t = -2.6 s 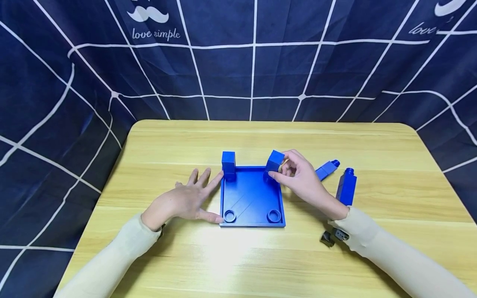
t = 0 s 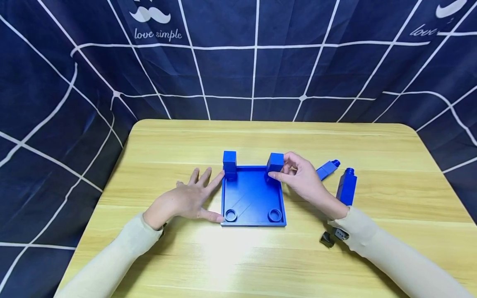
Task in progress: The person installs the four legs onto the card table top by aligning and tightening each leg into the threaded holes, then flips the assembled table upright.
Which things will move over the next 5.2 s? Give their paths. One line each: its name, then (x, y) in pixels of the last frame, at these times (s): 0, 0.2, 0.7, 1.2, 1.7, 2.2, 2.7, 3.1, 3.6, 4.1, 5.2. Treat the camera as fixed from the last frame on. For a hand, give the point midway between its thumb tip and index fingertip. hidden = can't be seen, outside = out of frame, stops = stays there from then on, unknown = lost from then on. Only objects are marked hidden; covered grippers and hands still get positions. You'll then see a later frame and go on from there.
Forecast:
right hand: (283, 171) (281, 169) (283, 172) (278, 169) (281, 169) (281, 167) (280, 167) (287, 170) (302, 177) (324, 180) (351, 190)

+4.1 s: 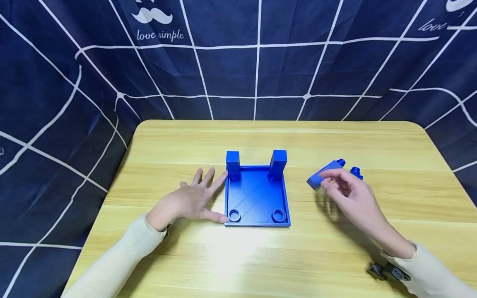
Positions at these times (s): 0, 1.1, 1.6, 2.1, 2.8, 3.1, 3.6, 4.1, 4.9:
blue plastic table leg: (356, 175) (351, 193) (354, 192) (355, 194) (355, 193) (354, 191) (355, 188) (357, 186) (352, 187)
right hand: (328, 181) (357, 191) (359, 191) (358, 194) (360, 194) (358, 195) (357, 191) (363, 186) (355, 190)

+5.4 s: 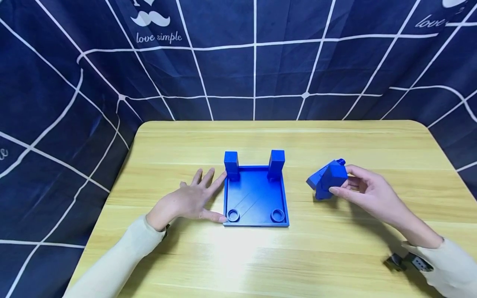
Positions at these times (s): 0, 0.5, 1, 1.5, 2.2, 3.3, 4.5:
blue plastic table leg: (330, 180) (313, 185) (299, 189) (280, 194) (257, 194) (235, 203) (228, 208)
right hand: (342, 186) (329, 192) (313, 193) (295, 197) (272, 197) (245, 204) (234, 209)

